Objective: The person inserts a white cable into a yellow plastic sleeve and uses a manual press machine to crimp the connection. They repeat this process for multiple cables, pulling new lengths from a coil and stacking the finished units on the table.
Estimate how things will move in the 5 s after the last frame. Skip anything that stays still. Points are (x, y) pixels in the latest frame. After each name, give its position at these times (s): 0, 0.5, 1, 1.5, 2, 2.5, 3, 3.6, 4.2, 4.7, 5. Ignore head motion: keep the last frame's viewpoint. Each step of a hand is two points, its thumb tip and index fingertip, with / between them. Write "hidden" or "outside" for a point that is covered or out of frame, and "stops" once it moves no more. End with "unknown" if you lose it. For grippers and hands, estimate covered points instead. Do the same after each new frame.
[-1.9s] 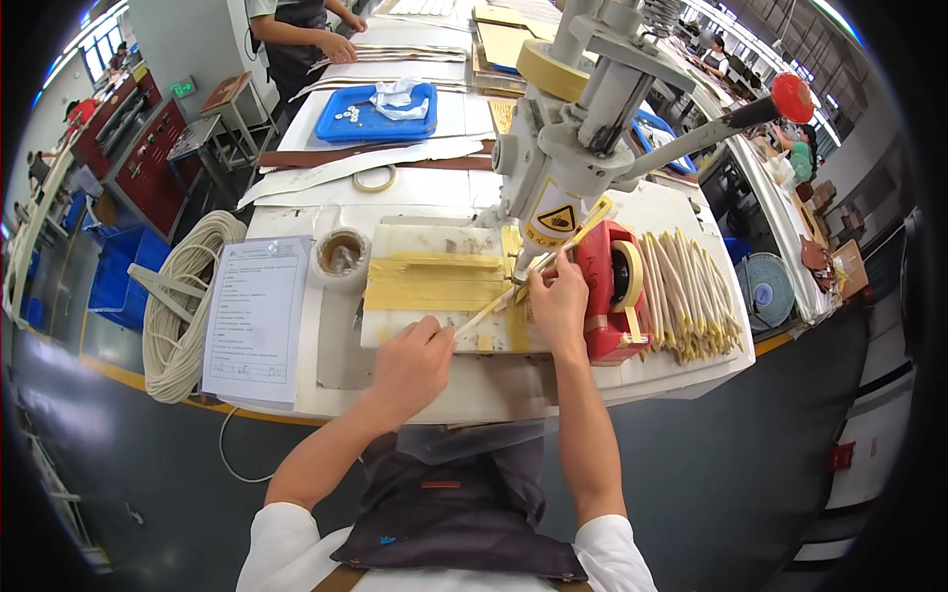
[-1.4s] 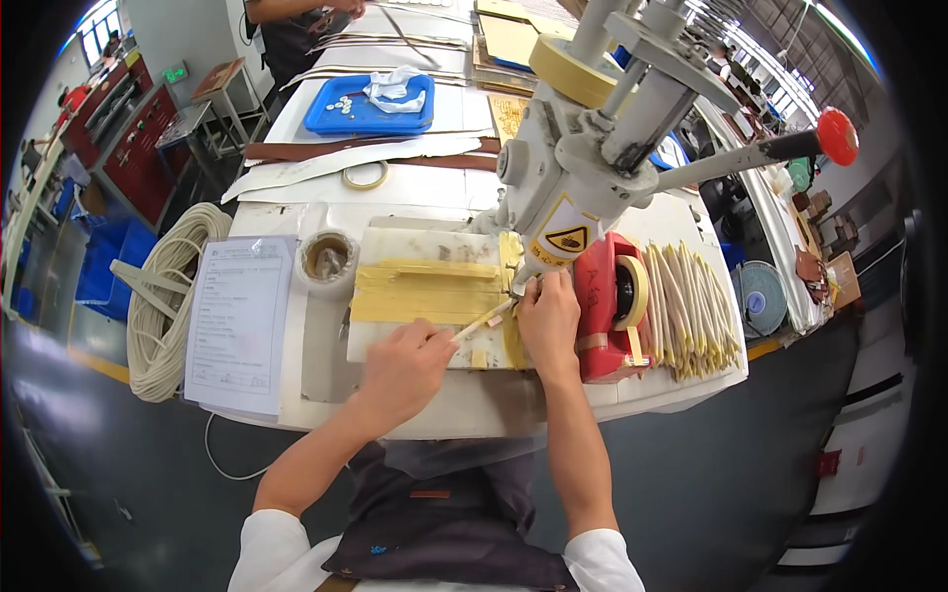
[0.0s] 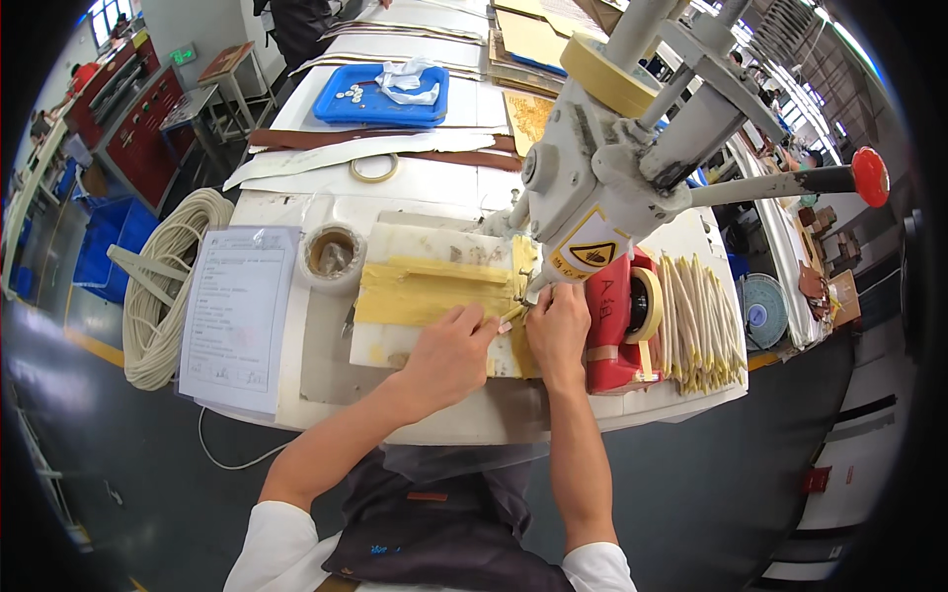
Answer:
long white cord: (495, 324) (501, 324) (504, 319) (501, 320) (498, 317) (498, 316) (498, 318) (501, 320) (469, 296) stops
short white cord piece with yellow tips: hidden hidden hidden hidden (577, 275) (581, 278) (573, 287) (576, 295) (590, 286) (567, 262) (569, 266)
press lever with red knob: (788, 184) (788, 184) (788, 184) (788, 184) (788, 184) (789, 183) (782, 186) (705, 328) (775, 183) stops
left hand: (478, 346)/(497, 323) (479, 347)/(496, 323) (484, 346)/(497, 323) (478, 343)/(493, 328) (479, 336)/(492, 325) (477, 334)/(490, 323) (479, 337)/(492, 326) (480, 339)/(491, 326) (468, 305)/(463, 298) (468, 307)/(462, 310) (468, 306)/(461, 309)

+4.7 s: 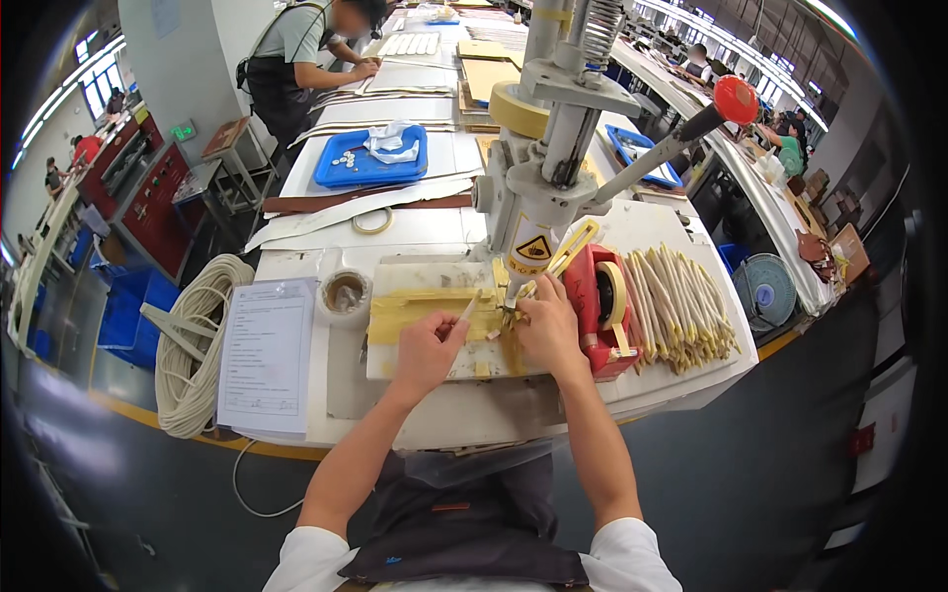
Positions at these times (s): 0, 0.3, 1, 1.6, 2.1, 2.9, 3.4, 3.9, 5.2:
long white cord: (465, 314) (463, 313) (468, 438) (480, 469) (460, 460) (460, 456) (491, 459) (499, 467) (496, 471)
short white cord piece with yellow tips: (545, 272) (545, 275) (545, 373) (544, 392) (687, 333) hidden hidden hidden hidden
left hand: (464, 323)/(460, 327) (464, 322)/(460, 327) (501, 452)/(509, 440) (515, 484)/(515, 480) (495, 475)/(497, 472) (475, 453)/(487, 449) (489, 466)/(488, 478) (495, 480)/(496, 479) (495, 485)/(500, 469)
right hand: (526, 319)/(522, 307) (528, 317)/(524, 310) (556, 338)/(555, 327) (561, 341)/(563, 329) (721, 324)/(716, 318) (647, 345)/(653, 334) (511, 467)/(498, 439) (509, 476)/(501, 462) (511, 477)/(502, 464)

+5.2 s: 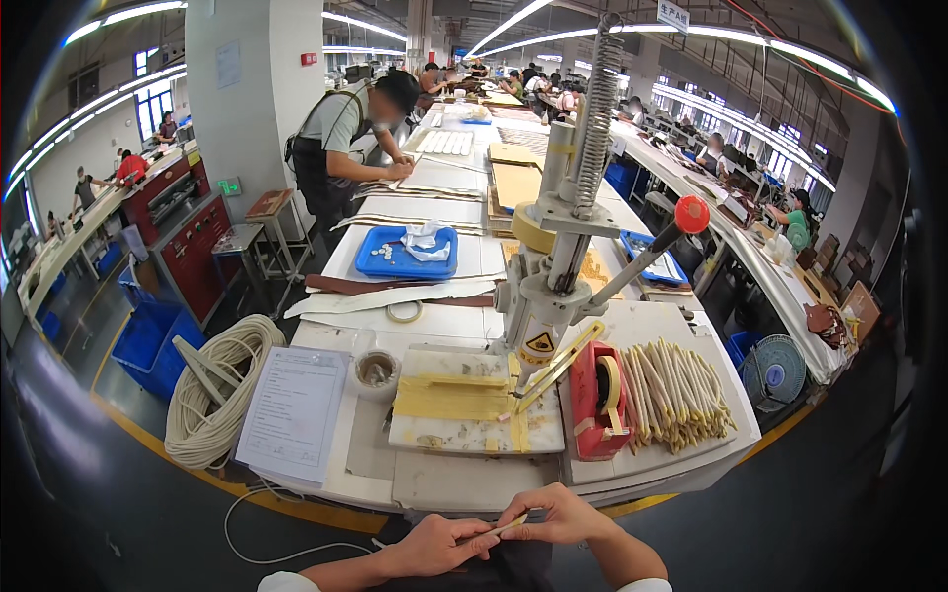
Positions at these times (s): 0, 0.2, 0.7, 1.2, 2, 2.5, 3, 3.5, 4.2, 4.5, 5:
long white cord: (495, 530) (495, 530) (482, 533) (475, 538) (317, 588) (406, 536) (558, 294) (500, 122) (676, 373) (672, 366) (672, 366)
left hand: (493, 541)/(499, 531) (493, 542)/(499, 532) (466, 548)/(467, 532) (302, 523)/(301, 520) (101, 443)/(102, 449) (83, 286)/(85, 312) (124, 100)/(118, 135) (242, 153)/(230, 168) (390, 551)/(387, 559) outside outside
right hand: (508, 535)/(501, 524) (507, 534)/(501, 525) (529, 524)/(525, 515) (701, 462)/(690, 462) (764, 476)/(759, 476) (783, 461)/(779, 465) (865, 360)/(861, 353) (836, 293)/(829, 284) (720, 470)/(718, 459) (676, 566)/(671, 561) outside

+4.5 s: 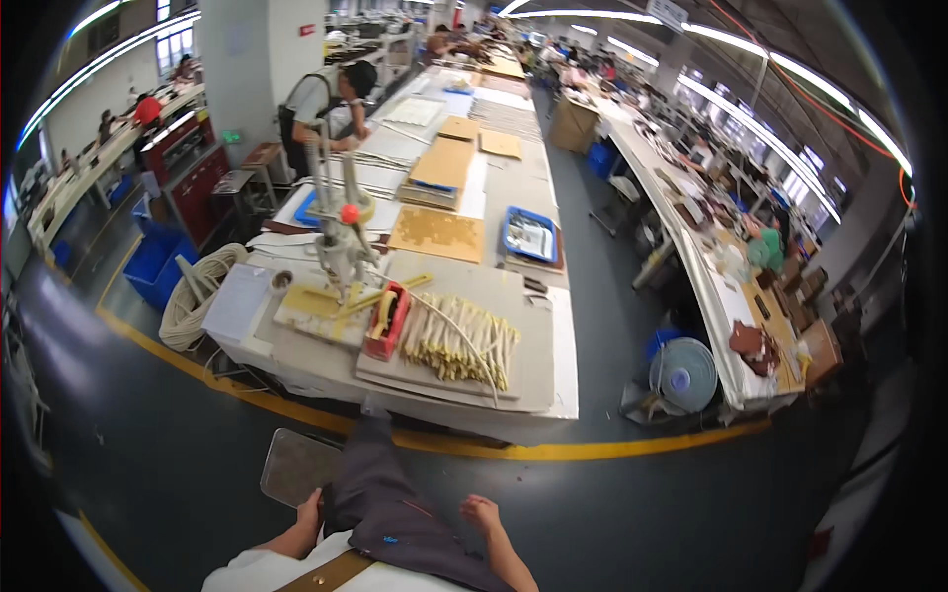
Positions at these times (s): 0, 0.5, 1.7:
left hand: (320, 489)/(331, 500) (420, 504)/(401, 516) (585, 314)/(579, 333)
right hand: (468, 500)/(467, 495) (531, 570)/(528, 567) (641, 295)/(642, 298)

